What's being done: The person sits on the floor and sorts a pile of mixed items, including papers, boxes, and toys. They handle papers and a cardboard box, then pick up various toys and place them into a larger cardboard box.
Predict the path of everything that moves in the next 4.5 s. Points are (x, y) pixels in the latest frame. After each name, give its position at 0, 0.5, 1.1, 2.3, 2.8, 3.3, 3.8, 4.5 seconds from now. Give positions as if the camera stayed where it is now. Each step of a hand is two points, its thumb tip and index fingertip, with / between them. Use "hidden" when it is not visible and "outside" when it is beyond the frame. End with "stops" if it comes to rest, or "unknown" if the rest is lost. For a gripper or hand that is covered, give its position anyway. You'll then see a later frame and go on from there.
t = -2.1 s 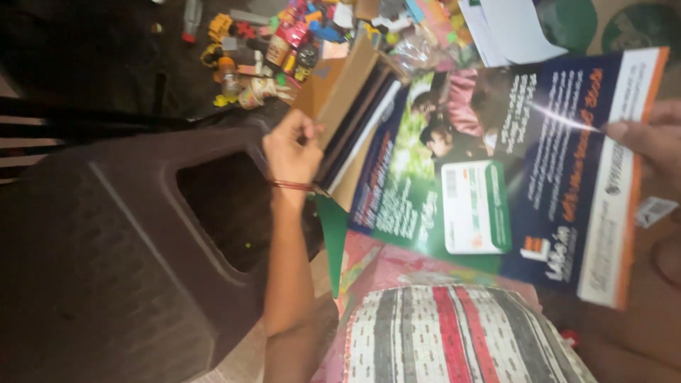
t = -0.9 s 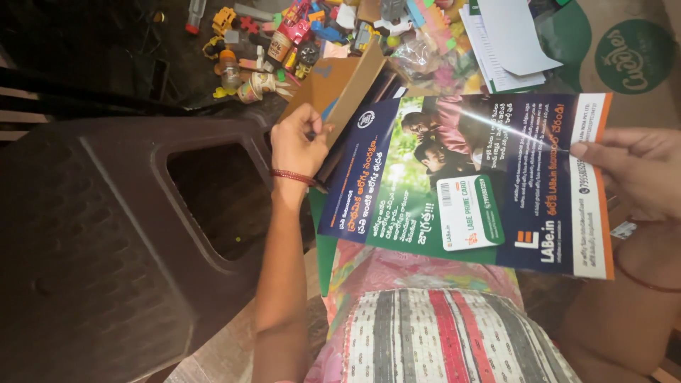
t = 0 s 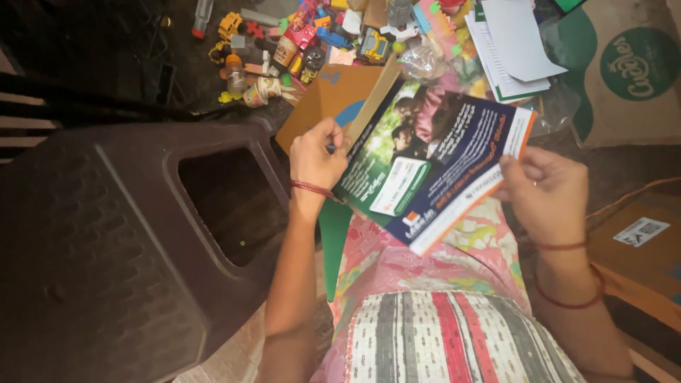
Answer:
glossy blue printed flyer: (420, 160) (382, 138) hidden hidden hidden hidden hidden hidden
orange Flipkart cardboard box: (332, 109) (345, 119) (369, 123) (372, 120) (358, 121) (350, 123) (344, 120) (319, 114)
stack of white papers: (514, 48) (514, 48) (514, 48) (534, 41) (518, 98) (465, 125) (436, 122) (417, 96)
left hand: (348, 139)/(336, 144) (354, 137)/(340, 144) (355, 148)/(340, 160) (355, 156)/(342, 166) (338, 140)/(325, 156) (333, 130)/(322, 149) (335, 139)/(342, 127) (333, 145)/(312, 150)
right hand: (506, 158)/(500, 149) (396, 130)/(416, 104) (542, 108)/(540, 107) (534, 70)/(537, 68) (531, 171)/(548, 159) (484, 188)/(488, 183) (463, 175)/(470, 164) (446, 146)/(446, 144)

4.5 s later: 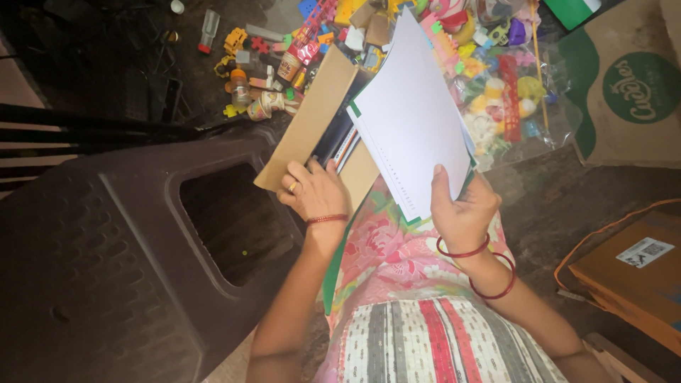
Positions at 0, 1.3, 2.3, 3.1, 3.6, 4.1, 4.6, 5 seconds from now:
orange Flipkart cardboard box: (319, 133) (313, 123) (321, 128) (333, 133) (333, 129) (321, 130) (317, 135) (325, 145)
stack of white papers: (412, 122) (391, 146) (369, 158) (336, 132) hidden hidden hidden hidden
left hand: (332, 163)/(312, 167) (341, 168)/(329, 150) (315, 169)/(318, 168) (305, 176)/(321, 147) (313, 164)/(315, 162) (321, 166)/(320, 148) (311, 170)/(316, 132) (362, 196)/(349, 178)
right hand: (440, 169)/(441, 166) (422, 179)/(427, 168) (397, 185)/(402, 172) (344, 154)/(366, 130) (368, 139)/(371, 127) (354, 127)/(346, 129) (370, 180)/(343, 136) (379, 174)/(363, 145)

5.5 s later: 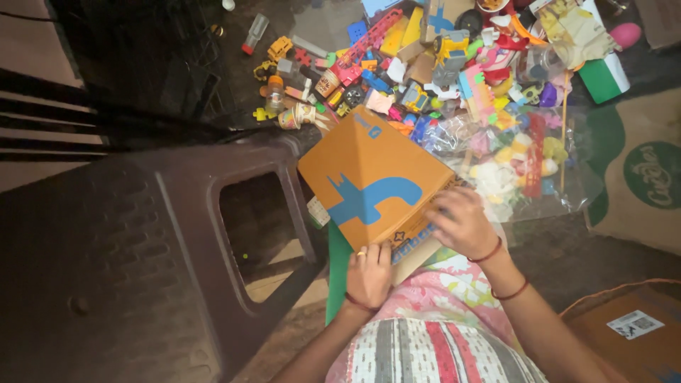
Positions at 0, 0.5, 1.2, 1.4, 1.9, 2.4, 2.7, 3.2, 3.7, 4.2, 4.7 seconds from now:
orange Flipkart cardboard box: (375, 181) (392, 191) (395, 193) (399, 201) (384, 194) (384, 207) (383, 198) (381, 213) (374, 175) (360, 156) (359, 153)
left hand: (387, 263)/(386, 242) (410, 271)/(408, 242) (398, 250)/(377, 209) (383, 257)/(370, 203) (364, 236)/(369, 182) (358, 258)/(333, 223) (385, 278)/(385, 247) (328, 248)/(341, 236) (325, 206)/(331, 191) (332, 202)/(330, 200) (364, 206)/(346, 169)
right hand: (434, 230)/(432, 217) (449, 237)/(455, 223) (460, 230)/(451, 225) (444, 247)/(436, 239) (420, 231)/(438, 221) (443, 185)/(456, 191) (467, 239)/(479, 233) (443, 231)/(437, 223) (402, 152)/(427, 127) (380, 134)/(394, 117) (390, 136)/(390, 114)

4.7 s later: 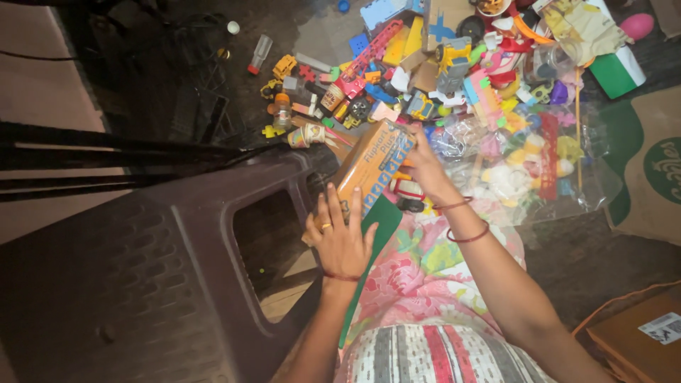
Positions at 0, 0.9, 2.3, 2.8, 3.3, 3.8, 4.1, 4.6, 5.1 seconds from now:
orange Flipkart cardboard box: (367, 172) (372, 208) (666, 372) outside outside stops
clear plastic bag: (521, 170) (521, 170) (521, 170) (521, 170) (534, 173) (551, 160) (542, 137) (462, 175) (296, 165)
left hand: (374, 221)/(355, 185) (405, 242)/(396, 230) (595, 349)/(623, 311) (632, 382)/(653, 347) (560, 255)/(558, 240) (559, 199)/(576, 178) (485, 196)/(491, 174) (387, 242)/(387, 224) (314, 260)/(289, 238)
right hand: (399, 150)/(398, 127) (440, 237)/(416, 201) outside outside outside (669, 354)/(676, 313) (629, 306)/(678, 274) (584, 246)/(576, 238) (515, 245)/(508, 228)

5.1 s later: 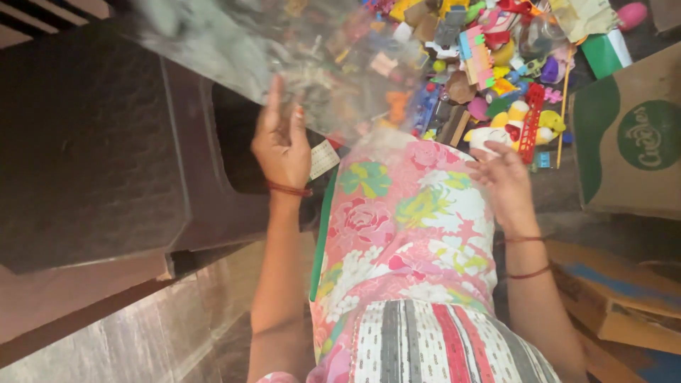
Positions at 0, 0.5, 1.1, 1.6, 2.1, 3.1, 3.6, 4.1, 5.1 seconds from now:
clear plastic bag: (293, 64) (153, 92) (122, 122) stops
red and white can: hidden hidden hidden (408, 127) (405, 105) (409, 103) (409, 93) (502, 86) outside
small brown cardboard piece: (454, 126) (454, 126) (454, 126) (454, 126) (454, 126) (454, 126) (481, 115) (610, 120) hidden
large cardboard box with green logo: (633, 133) (633, 133) (633, 133) (633, 133) (633, 133) (633, 133) (633, 133) (633, 133) outside
left hand: (294, 109)/(274, 76) (158, 173)/(87, 208) (322, 177)/(303, 148) (403, 181)/(398, 176) (396, 189)/(396, 189) (409, 120)/(402, 88) (429, 117)/(410, 81) (512, 115)/(482, 60) (645, 171)/outside
right hand: (490, 155)/(486, 144) (463, 163)/(463, 152) (471, 143)/(478, 132) (457, 197)/(448, 184) (424, 141)/(410, 131) (481, 131)/(491, 126) (476, 127)/(480, 134) (612, 143)/(600, 131) outside

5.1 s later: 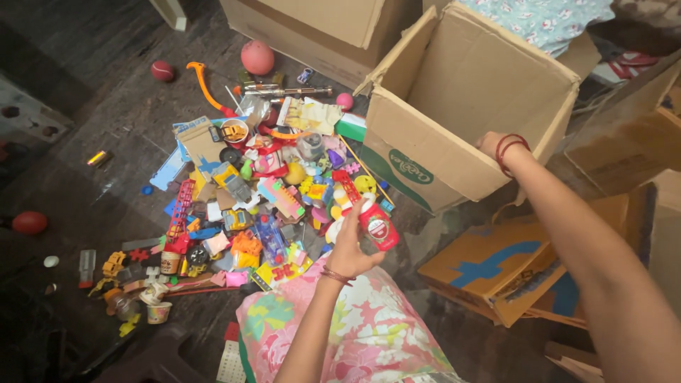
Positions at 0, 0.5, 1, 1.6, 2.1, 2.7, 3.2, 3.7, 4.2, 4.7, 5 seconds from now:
red and white can: (378, 226) (385, 196) (453, 162) (444, 183) hidden hidden hidden hidden hidden hidden hidden
large cardboard box with green logo: (468, 112) (476, 113) (472, 162) (484, 174) (469, 178) stops
red toy ladder: (347, 187) (347, 187) (347, 187) (347, 187) (347, 187) (352, 203) (324, 201) (522, 178) (417, 162) stops
left hand: (384, 253)/(363, 198) (394, 220)/(361, 161) (443, 189)/(456, 128) (447, 206)/(443, 143) (312, 209)/(296, 194) (313, 235)/(298, 212) (333, 217)/(312, 200) (381, 221)/(376, 191) (404, 229)/(419, 196) (313, 255)/(303, 225) (326, 256)/(308, 228)
right hand: (472, 153)/(470, 150) (456, 180)/(457, 158) (426, 234)/(425, 224) (433, 243)/(454, 217) (382, 277)/(377, 269) (363, 227)/(371, 217) (348, 243)/(355, 228) (536, 211)/(566, 205) (476, 228)/(481, 215) (344, 249)/(346, 228) (347, 242)/(347, 231)

